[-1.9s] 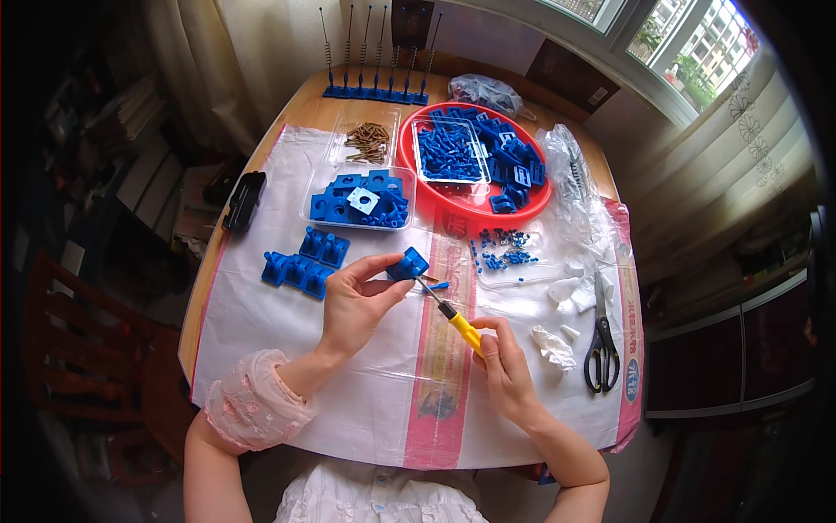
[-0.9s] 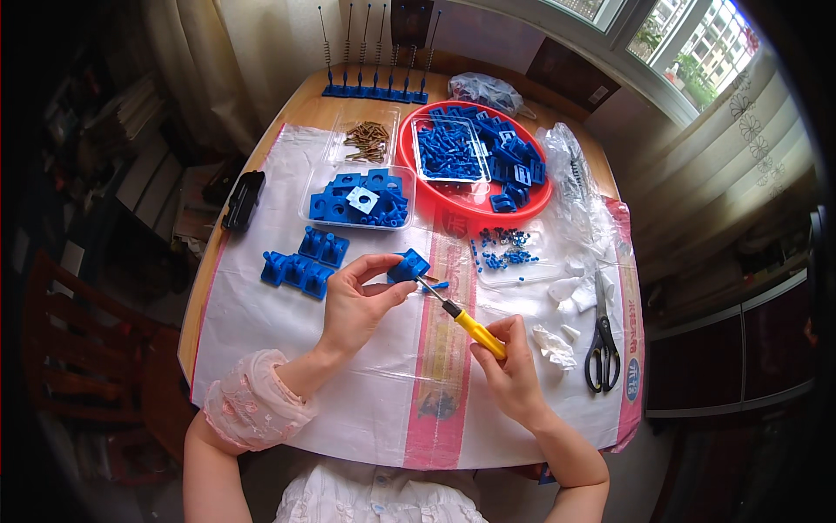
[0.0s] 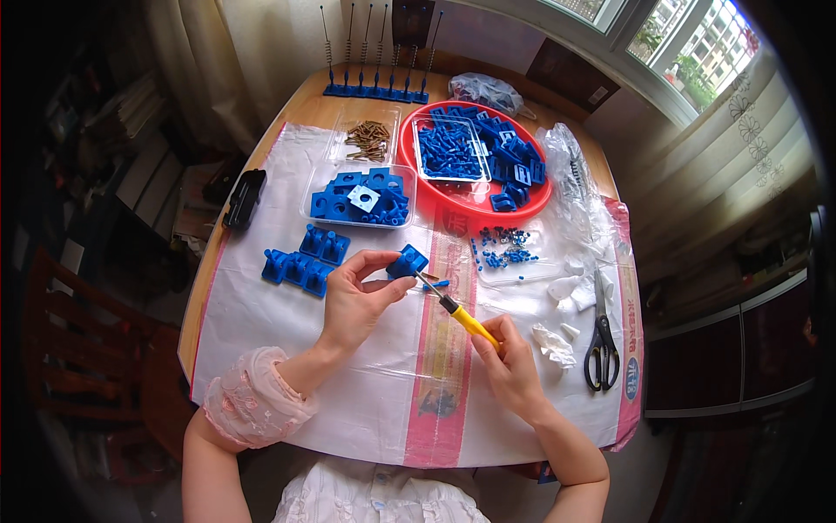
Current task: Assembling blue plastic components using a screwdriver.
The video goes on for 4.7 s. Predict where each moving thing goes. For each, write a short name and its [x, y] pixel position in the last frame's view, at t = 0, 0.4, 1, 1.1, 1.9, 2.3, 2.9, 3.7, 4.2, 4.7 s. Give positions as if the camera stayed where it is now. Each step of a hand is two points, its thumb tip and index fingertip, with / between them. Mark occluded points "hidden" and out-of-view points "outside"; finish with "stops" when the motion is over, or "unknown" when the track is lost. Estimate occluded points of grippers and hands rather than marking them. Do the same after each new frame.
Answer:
yellow-handled screwdriver: [460, 314] [462, 310] [459, 312] [461, 312] [480, 308] [484, 308] [482, 321] [480, 327] stops
blue plastic bracket with peg: [406, 263] [406, 262] [405, 263] [405, 263] [416, 274] [418, 284] [415, 294] [418, 298] stops
left hand: [410, 282]/[400, 257] [410, 281]/[400, 257] [409, 281]/[397, 258] [411, 282]/[398, 258] [417, 285]/[424, 258] [413, 286]/[426, 269] [419, 296]/[429, 281] [418, 299]/[429, 287] [419, 301]/[426, 290] [420, 306]/[435, 291]
right hand: [477, 337]/[480, 331] [484, 333]/[490, 320] [483, 334]/[481, 332] [484, 334]/[481, 330] [496, 328]/[502, 313] [503, 324]/[505, 306] [497, 338]/[500, 319] [489, 341]/[500, 326] [489, 344]/[493, 337] [498, 329]/[491, 343]

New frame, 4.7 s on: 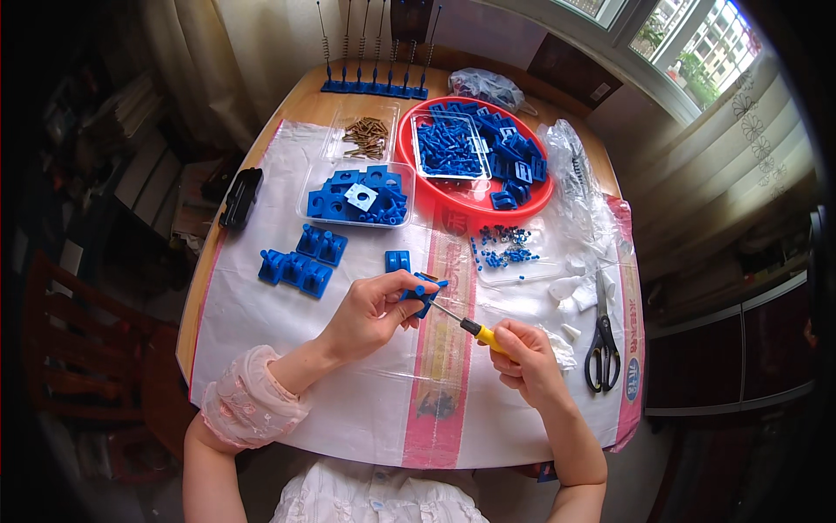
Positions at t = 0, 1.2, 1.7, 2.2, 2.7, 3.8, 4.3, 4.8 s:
yellow-handled screwdriver: [482, 333] [479, 354] [497, 324] [485, 335] [482, 344] [475, 349] [476, 346] [485, 336]
blue plastic bracket with peg: [421, 297] [449, 358] [430, 301] [426, 302] [424, 307] [420, 311] [421, 310] [432, 319]
left hand: [419, 306]/[434, 292] [454, 365]/[459, 351] [423, 293]/[438, 285] [418, 289]/[431, 285] [421, 300]/[434, 300] [423, 306]/[437, 300] [425, 306]/[438, 299] [438, 332]/[442, 289]
right hand: [497, 330]/[491, 344] [461, 359]/[467, 349] [489, 334]/[506, 326] [485, 346]/[495, 333] [487, 353]/[493, 341] [470, 357]/[477, 355] [472, 353]/[478, 353] [472, 346]/[479, 321]

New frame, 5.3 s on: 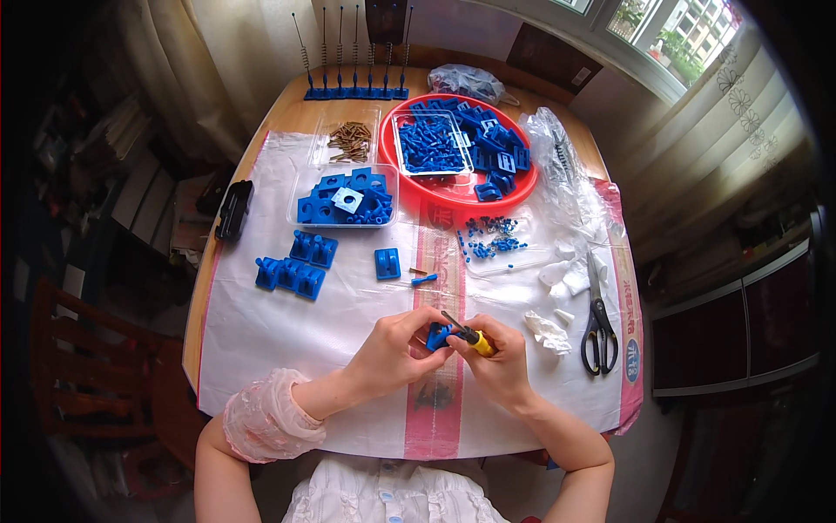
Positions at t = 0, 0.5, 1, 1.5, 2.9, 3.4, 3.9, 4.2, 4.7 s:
yellow-handled screwdriver: [477, 340] [468, 348] [466, 356] [466, 356] [478, 324] [464, 326] [464, 328] [469, 326] [474, 334]
blue plastic bracket with peg: [438, 336] [436, 341] [441, 343] [442, 343] [428, 345] [343, 258] stops
left hand: [450, 351]/[448, 327] [450, 354]/[443, 341] [446, 357]/[445, 342] [447, 359]/[445, 344] [438, 343]/[438, 335] [345, 259]/[341, 252] [346, 258]/[339, 246] [372, 273]/[373, 255] [392, 294]/[394, 253]
right hand: [450, 341]/[456, 333] [447, 347]/[452, 336] [459, 354]/[454, 333] [456, 353]/[454, 337] [463, 329]/[475, 303] [463, 334]/[464, 320] [464, 337]/[465, 322] [470, 336]/[470, 322] [472, 344]/[475, 330]

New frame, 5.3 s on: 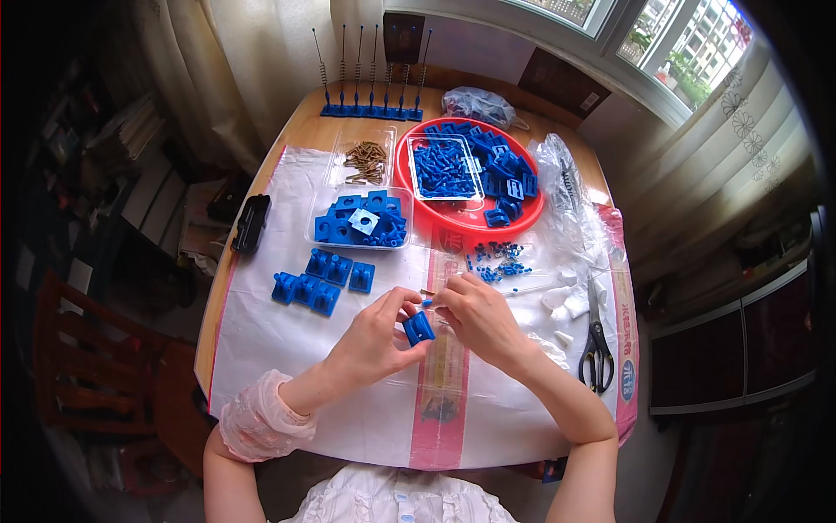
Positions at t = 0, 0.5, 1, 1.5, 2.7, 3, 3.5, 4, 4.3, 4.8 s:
blue plastic bracket: [418, 328] [424, 346] [422, 343] [420, 338] [416, 340] [416, 341] [411, 337] [412, 337] [422, 335] [419, 343]
small blue plastic peg: [428, 303] [439, 291] [434, 321] [434, 321] hidden hidden hidden hidden [416, 323] [405, 324]
left hand: [426, 346]/[417, 305] [425, 370]/[428, 322] [424, 363]/[432, 329] [423, 355]/[428, 328] [422, 346]/[428, 328] [420, 347]/[427, 328] [415, 343]/[421, 328] [418, 341]/[424, 327] [417, 337]/[424, 324] [408, 339]/[419, 331]
right hand: [443, 315]/[444, 306] [443, 301]/[444, 296] [437, 331]/[434, 322] [440, 331]/[433, 324] [428, 337]/[424, 329] [428, 337]/[424, 330] [420, 334]/[421, 329] [421, 335]/[421, 328] [442, 293]/[442, 283] [439, 303]/[439, 293]

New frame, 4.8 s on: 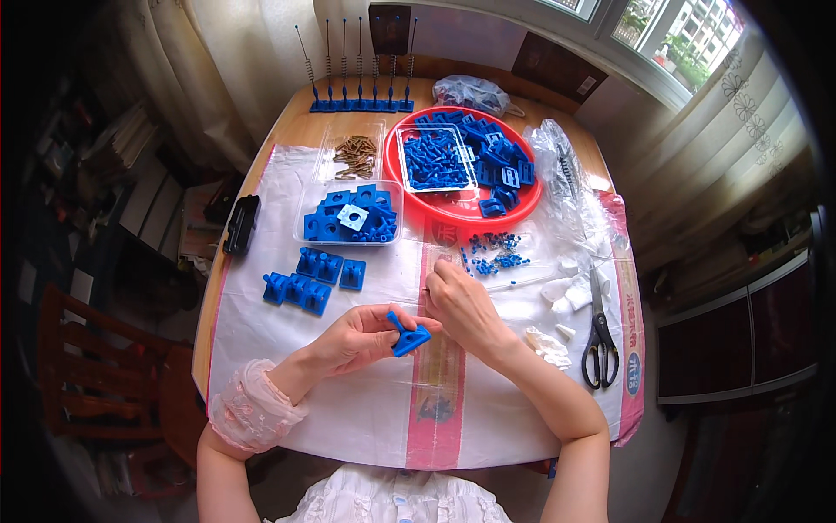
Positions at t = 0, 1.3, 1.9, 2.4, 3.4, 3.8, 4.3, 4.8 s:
blue plastic bracket: [411, 341] [406, 339] [418, 332] [420, 346] [419, 361] stops
small blue plastic peg: [396, 322] [401, 320] [407, 324] [413, 340] [404, 341] stops
brass screw: [426, 290] hidden [431, 330] [423, 347] [406, 384] [406, 383] [408, 382] [398, 398]
left hand: [400, 338]/[412, 328] [400, 331]/[416, 325] [412, 334]/[418, 325] [408, 346]/[416, 339] [408, 352]/[414, 346] stops
right hand: [435, 298]/[435, 288] [416, 350]/[426, 344] [431, 336]/[438, 330] [435, 356]/[442, 352] [417, 392]/[424, 384] [419, 390]/[425, 383] [422, 392]/[424, 382] [415, 409]/[412, 400]

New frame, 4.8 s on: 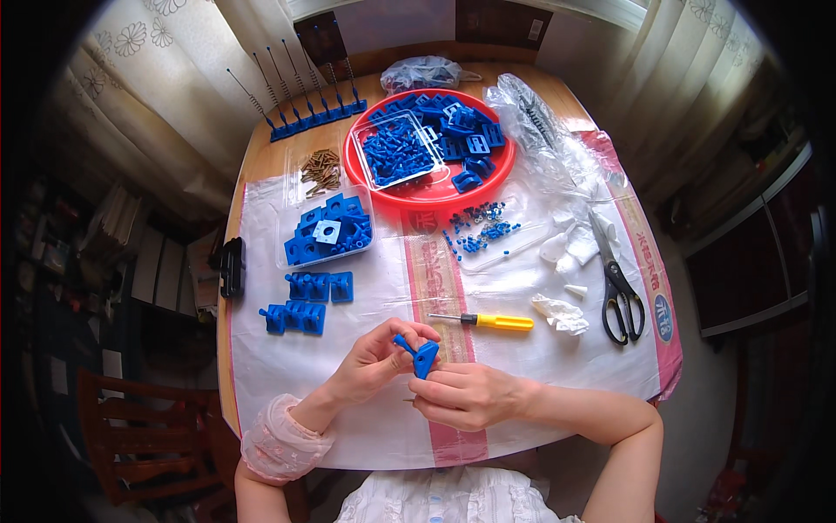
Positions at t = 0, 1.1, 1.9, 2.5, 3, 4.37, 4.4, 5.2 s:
blue plastic bracket: [425, 358] [414, 354] [426, 349] [431, 358] [422, 335] [428, 336] [430, 335] [432, 330]
small blue plastic peg: [404, 344] [394, 339] [412, 349] [424, 357] [412, 330] [441, 338] stops
left hand: [410, 354]/[419, 346] [401, 345]/[407, 340] [416, 356]/[423, 346] [422, 364]/[429, 353] [418, 341]/[416, 329] [401, 326]/[401, 315] [402, 323]/[403, 315] [451, 234]/[454, 231]
right hand: [430, 407]/[423, 399] [436, 406]/[431, 399] [434, 369]/[444, 360] [435, 373]/[443, 340] [434, 354]/[433, 333] [445, 343]/[441, 330] [444, 344]/[441, 330] [444, 340]/[444, 324]

